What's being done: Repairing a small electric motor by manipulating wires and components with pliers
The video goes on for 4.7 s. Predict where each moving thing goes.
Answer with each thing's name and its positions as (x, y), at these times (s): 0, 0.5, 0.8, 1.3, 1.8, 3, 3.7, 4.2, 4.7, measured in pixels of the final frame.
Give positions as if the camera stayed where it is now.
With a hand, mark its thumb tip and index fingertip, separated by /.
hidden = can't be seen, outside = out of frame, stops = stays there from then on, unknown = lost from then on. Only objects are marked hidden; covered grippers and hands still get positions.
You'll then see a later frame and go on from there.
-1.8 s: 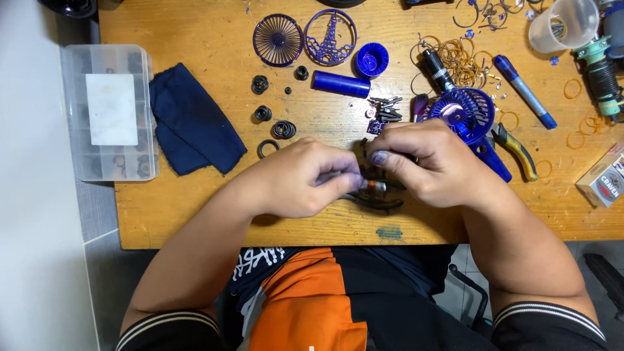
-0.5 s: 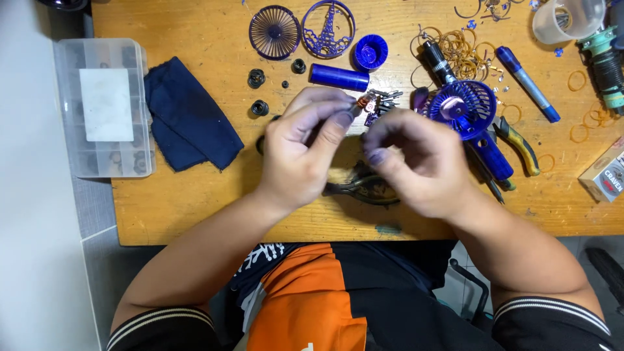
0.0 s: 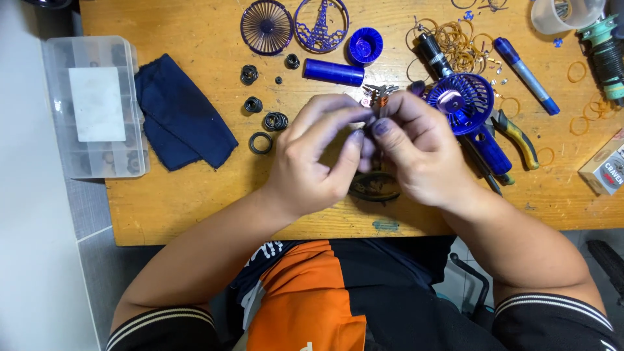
metal rod with copper wire coil: (382, 102) (377, 102) (360, 149) (371, 119) (371, 128) (373, 116) (373, 111) (360, 163) (351, 178)
left hand: (355, 134)/(364, 111) (348, 124)/(354, 121) (344, 130)/(349, 129) (353, 138)/(356, 135) (352, 141)/(350, 143) (339, 147)/(354, 144) (345, 148)/(353, 147) (335, 146)/(349, 142) (343, 147)/(351, 143)
right hand: (377, 125)/(379, 129) (386, 112)/(388, 109) (377, 154)/(385, 149) (402, 128)/(383, 116) (401, 134)/(398, 137) (395, 126)/(395, 121) (394, 120)/(397, 112) (383, 164)/(381, 165) (368, 186)/(384, 178)

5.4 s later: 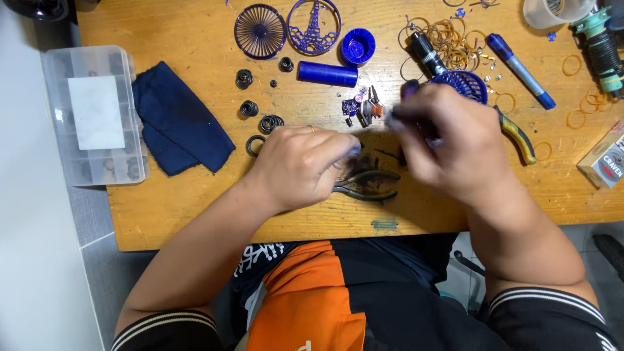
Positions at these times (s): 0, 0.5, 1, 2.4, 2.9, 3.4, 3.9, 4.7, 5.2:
metal rod with copper wire coil: (378, 110) (365, 140) (375, 153) (367, 133) (368, 172) (375, 101) (355, 182) (373, 108) (359, 193)
left hand: (339, 150)/(349, 150) (331, 149)/(339, 149) (329, 158)/(347, 150) (323, 156)/(340, 153) (345, 158)/(341, 160) (329, 159)/(344, 156) (323, 159)/(330, 154) (323, 154)/(331, 158) (336, 150)/(336, 162)
right hand: (399, 120)/(399, 109) (398, 148)/(384, 146) (394, 155)/(395, 157) (399, 136)/(379, 135) (391, 177)/(382, 172) (394, 111)/(394, 103) (380, 188)/(391, 183) (399, 114)/(394, 110) (384, 193)/(389, 196)

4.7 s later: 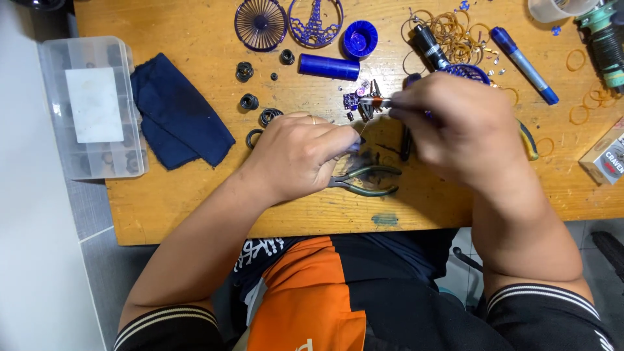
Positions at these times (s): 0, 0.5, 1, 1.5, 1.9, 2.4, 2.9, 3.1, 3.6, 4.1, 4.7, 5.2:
metal rod with copper wire coil: (376, 101) (361, 187) (359, 195) (389, 88) (368, 121) (382, 151) (375, 140) (402, 111) (363, 184) (385, 86) (382, 113) (390, 95)
left hand: (325, 148)/(333, 152) (339, 144)/(338, 156) (327, 152)/(331, 153) (330, 142)/(339, 149) (331, 145)/(336, 151) (332, 149)/(340, 154) (322, 149)/(329, 155) (327, 156)/(345, 158) (322, 154)/(330, 157) (322, 154)/(335, 156) (322, 155)/(339, 154) (330, 149)/(341, 156)
right hand: (403, 108)/(397, 103) (387, 188)/(391, 191) (382, 195)/(375, 190) (405, 99)/(408, 88) (408, 132)/(387, 124) (401, 153)/(400, 149) (392, 145)/(378, 145) (407, 110)/(415, 100) (392, 185)/(391, 188) (402, 95)/(403, 84) (425, 128)/(397, 110) (430, 102)/(399, 87)

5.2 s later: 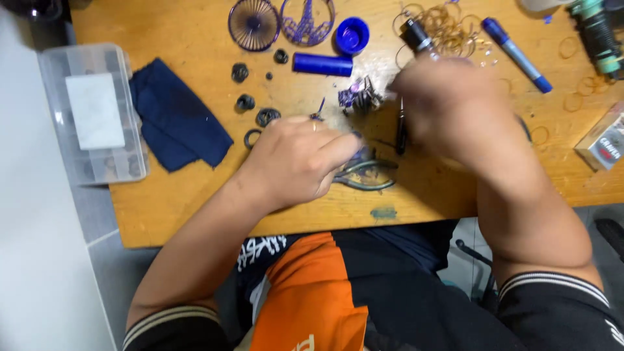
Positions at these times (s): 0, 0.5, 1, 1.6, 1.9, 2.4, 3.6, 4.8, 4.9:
metal rod with copper wire coil: (384, 96) (370, 149) (365, 111) (371, 187) (369, 171) (377, 72) hidden (381, 106) (369, 180)
left hand: (327, 149)/(338, 156) (325, 157)/(340, 158) (326, 154)/(339, 159) (317, 150)/(335, 145) (315, 149)/(329, 145) (319, 147)/(330, 148) (325, 153)/(329, 155) (325, 154)/(332, 158) (315, 142)/(328, 147)
right hand: (423, 101)/(393, 88) (401, 158)/(393, 150) (385, 122)/(377, 111) (383, 191)/(388, 194) (386, 176)/(387, 175) (400, 86)/(394, 75) (424, 108)/(416, 106) (420, 122)/(410, 116) (398, 183)/(382, 188)

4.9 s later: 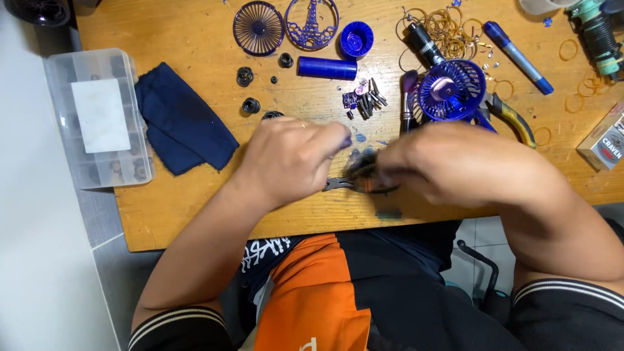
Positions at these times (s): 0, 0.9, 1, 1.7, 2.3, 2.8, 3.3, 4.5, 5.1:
metal rod with copper wire coil: (372, 177) (392, 80) (388, 83) (381, 101) (364, 115) (361, 125) (363, 125) (369, 145) (361, 177)
left hand: (318, 141)/(332, 145) (323, 151)/(329, 156) (321, 152)/(331, 154) (326, 150)/(332, 151) (330, 150)/(335, 148) (337, 149)/(335, 147) (338, 152)/(338, 148) (316, 148)/(329, 154) (328, 152)/(331, 155)
right hand: (402, 180)/(386, 186) (406, 89)/(406, 83) (404, 99)/(403, 88) (391, 113)/(382, 100) (381, 120)/(378, 110) (369, 136)/(368, 122) (375, 134)/(369, 122) (393, 139)/(388, 144) (380, 180)/(385, 181)

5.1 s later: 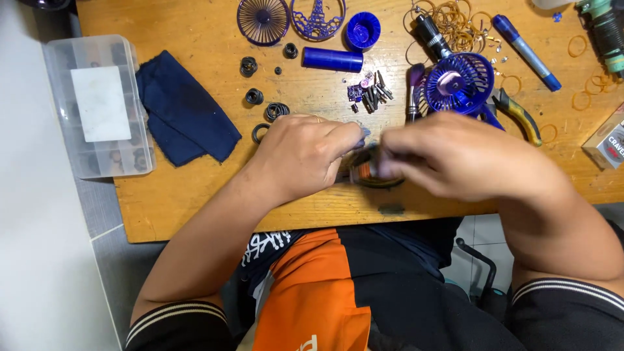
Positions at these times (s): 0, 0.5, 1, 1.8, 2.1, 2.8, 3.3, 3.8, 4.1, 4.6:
metal rod with copper wire coil: (365, 171) (385, 124) (381, 76) (399, 76) (388, 71) (377, 93) (372, 104) (367, 118) (362, 121) (356, 121)
left hand: (331, 145)/(335, 148) (340, 148)/(350, 148) (343, 143)/(343, 147) (341, 151)/(346, 151) (334, 155)/(342, 156) (341, 152)/(341, 152) (338, 146)/(337, 143) (343, 141)/(340, 145) (353, 132)/(344, 142) (353, 130)/(348, 136)
right hand: (385, 174)/(389, 175) (402, 123)/(410, 121) (401, 84)/(401, 76) (424, 88)/(420, 82) (407, 85)/(412, 69) (387, 107)/(388, 98) (379, 111)/(380, 101) (380, 128)/(371, 115) (373, 133)/(370, 119) (369, 124)/(361, 116)

